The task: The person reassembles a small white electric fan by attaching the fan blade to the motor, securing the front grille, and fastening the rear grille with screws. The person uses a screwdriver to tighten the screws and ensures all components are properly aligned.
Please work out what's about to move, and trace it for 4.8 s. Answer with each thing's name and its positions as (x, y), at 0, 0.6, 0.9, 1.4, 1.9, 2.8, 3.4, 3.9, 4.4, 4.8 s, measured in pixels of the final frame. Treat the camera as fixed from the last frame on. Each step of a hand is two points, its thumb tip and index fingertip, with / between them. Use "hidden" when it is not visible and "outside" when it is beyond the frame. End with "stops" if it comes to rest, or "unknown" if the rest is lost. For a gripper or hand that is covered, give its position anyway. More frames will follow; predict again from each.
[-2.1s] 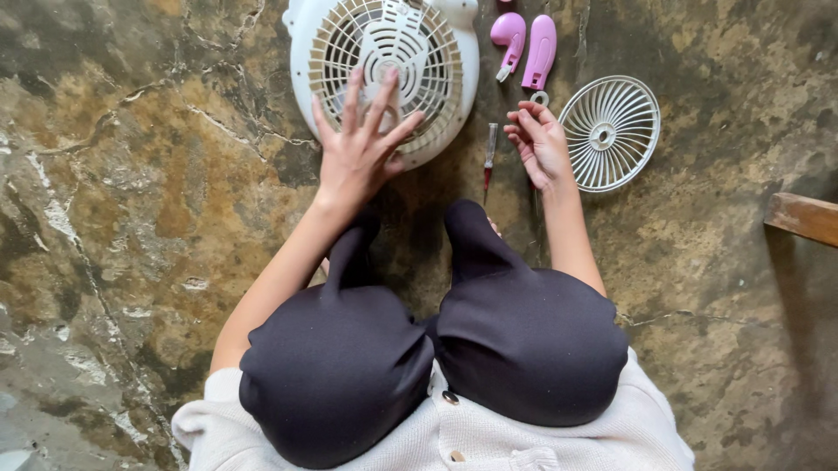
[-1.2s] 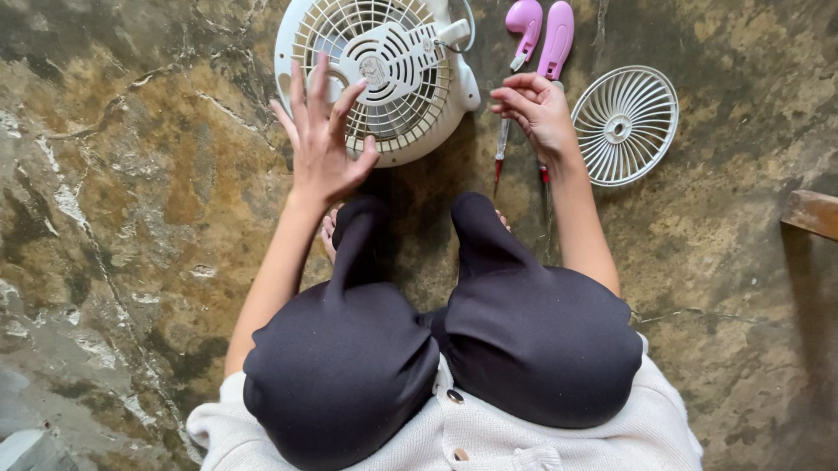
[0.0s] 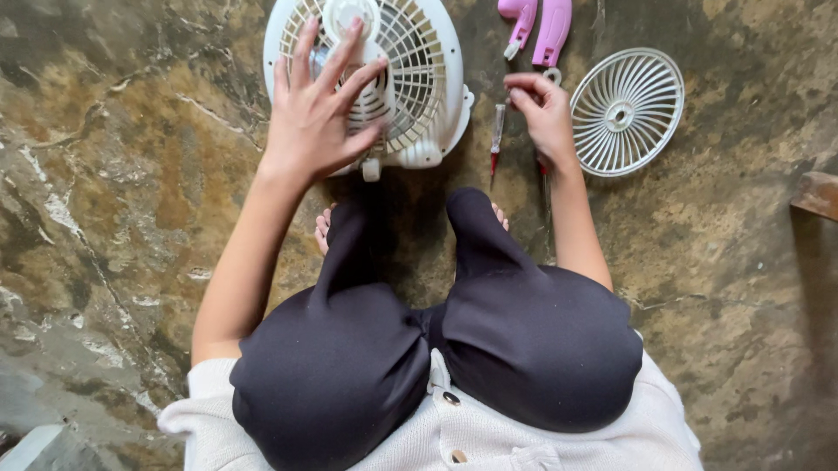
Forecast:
white electric fan body: (365, 73) (376, 68) (377, 63) (381, 54) (380, 57) (374, 63) stops
small metal screw: (507, 88) (502, 95) (500, 84) (489, 69) (477, 71) hidden hidden hidden hidden hidden
left hand: (378, 128)/(385, 61) (410, 143)/(410, 77) (411, 145)/(412, 76) (416, 144)/(412, 76) (415, 143)/(413, 78) (415, 146)/(412, 75) (416, 146)/(413, 75) (418, 146)/(414, 73) (412, 151)/(413, 79) (413, 152)/(413, 82)
right hand: (511, 91)/(507, 82) (505, 98)/(507, 87) (506, 91)/(506, 82) (491, 82)/(491, 73) (485, 83)/(483, 71) (480, 87)/(481, 64) (541, 14)/(538, 9) unknown

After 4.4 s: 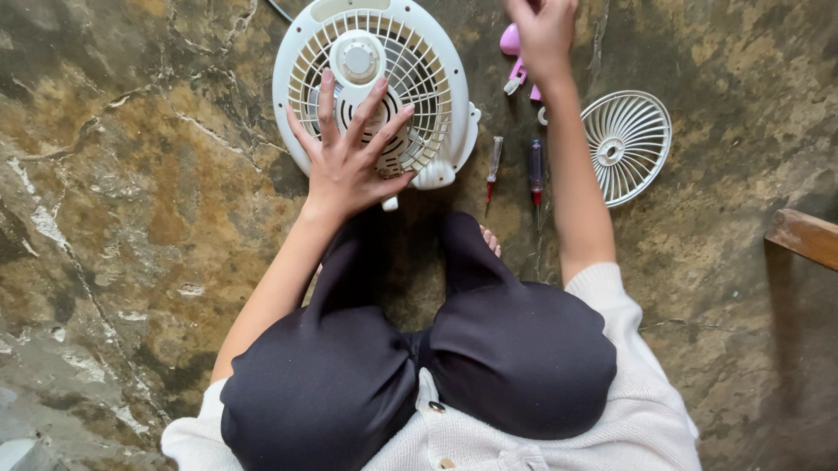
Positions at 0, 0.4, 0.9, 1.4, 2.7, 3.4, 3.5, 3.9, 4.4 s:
white electric fan body: (372, 92) (373, 95) (372, 95) (373, 98) (370, 97) (372, 110) stops
left hand: (408, 177)/(410, 113) (408, 179)/(411, 115) (411, 181)/(413, 117) (413, 184)/(414, 120) (415, 193)/(416, 128) (418, 192)/(421, 134) (419, 194)/(421, 134) (422, 197)/(425, 137) (423, 198)/(425, 140)
right hand: outside (467, 76)/(460, 67) (470, 83)/(460, 68) outside outside outside outside (432, 30)/(432, 21) (428, 46)/(427, 37)

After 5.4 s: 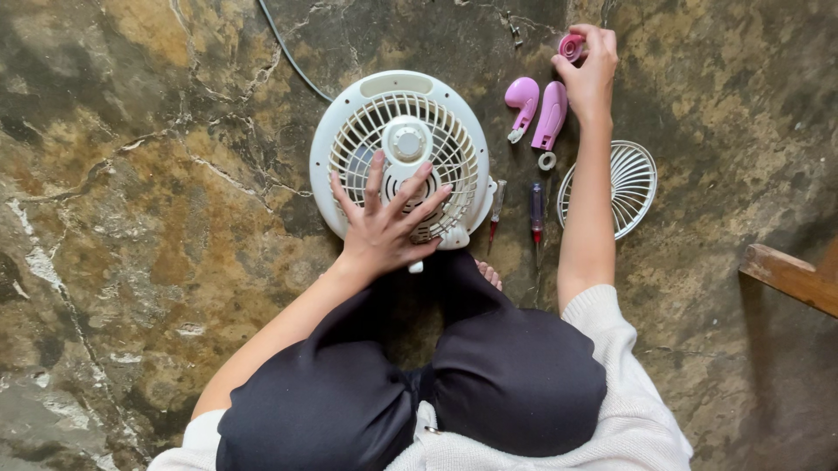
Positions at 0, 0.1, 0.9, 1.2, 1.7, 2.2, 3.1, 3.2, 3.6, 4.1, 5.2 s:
white electric fan body: (399, 162) (402, 162) (407, 162) (406, 158) (412, 165) (416, 165) (411, 163) (412, 159) (413, 160) (409, 155) (424, 154)
right hand: (555, 58)/(574, 27) (552, 58)/(569, 26) (470, 27)/(474, 23) (372, 52)/(364, 48) (353, 101)/(348, 95) (355, 105)/(342, 101) (522, 33)/(523, 19) (515, 43)/(521, 29) (518, 43)/(527, 38) (411, 92)/(410, 77) (342, 173)/(335, 166)

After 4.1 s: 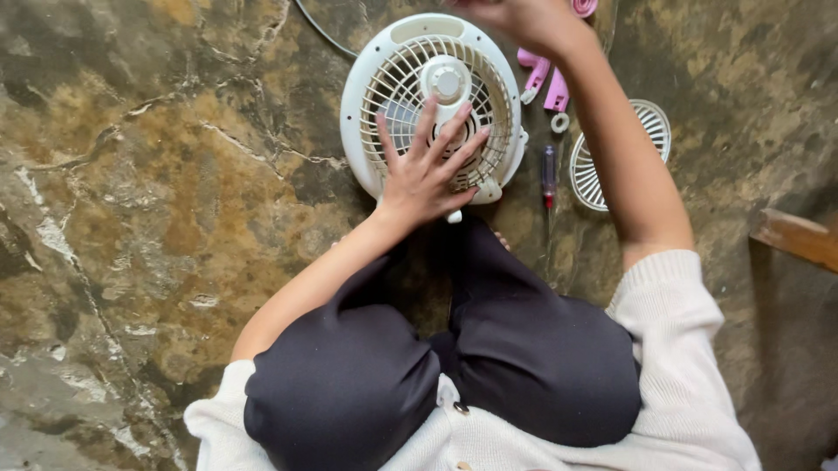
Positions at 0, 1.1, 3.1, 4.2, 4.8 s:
white electric fan body: (432, 111) (435, 119) (439, 84) (450, 112) (450, 112)
left hand: (477, 193)/(488, 130) (477, 190)/(474, 150) (354, 97)/(358, 78) (404, 96)/(414, 78) (445, 140)/(454, 136)
right hand: (445, 28)/(443, 15) (365, 126)/(359, 118) (547, 20)/(545, 17) (538, 9)/(528, 21) (461, 138)/(465, 130)

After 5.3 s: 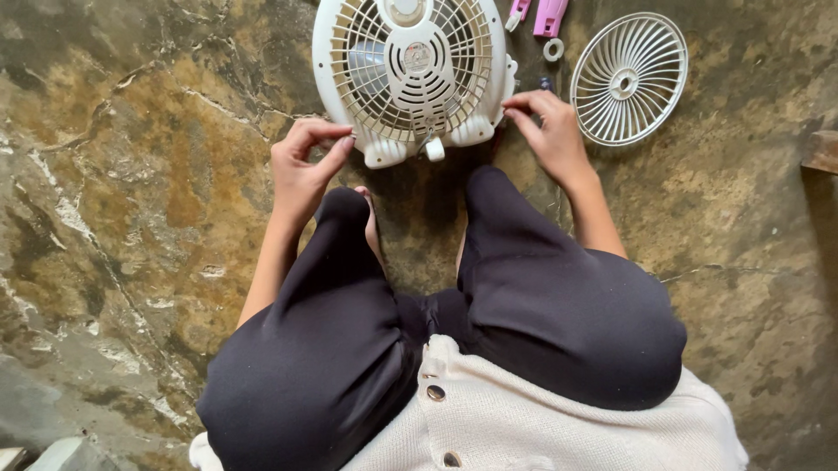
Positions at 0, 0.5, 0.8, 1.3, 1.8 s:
small metal screw: (354, 135) (362, 157) (362, 160) (366, 162) (372, 163)
small metal screw: (503, 109) (474, 138) (471, 137) (481, 131) (480, 133)
left hand: (347, 142)/(346, 129) (356, 165)/(354, 152) (357, 170)/(355, 160) (360, 170)/(360, 159) (369, 169)/(369, 162)
right hand: (508, 112)/(506, 99) (484, 146)/(479, 135) (480, 145)/(475, 132) (486, 141)/(486, 127) (486, 139)/(486, 130)

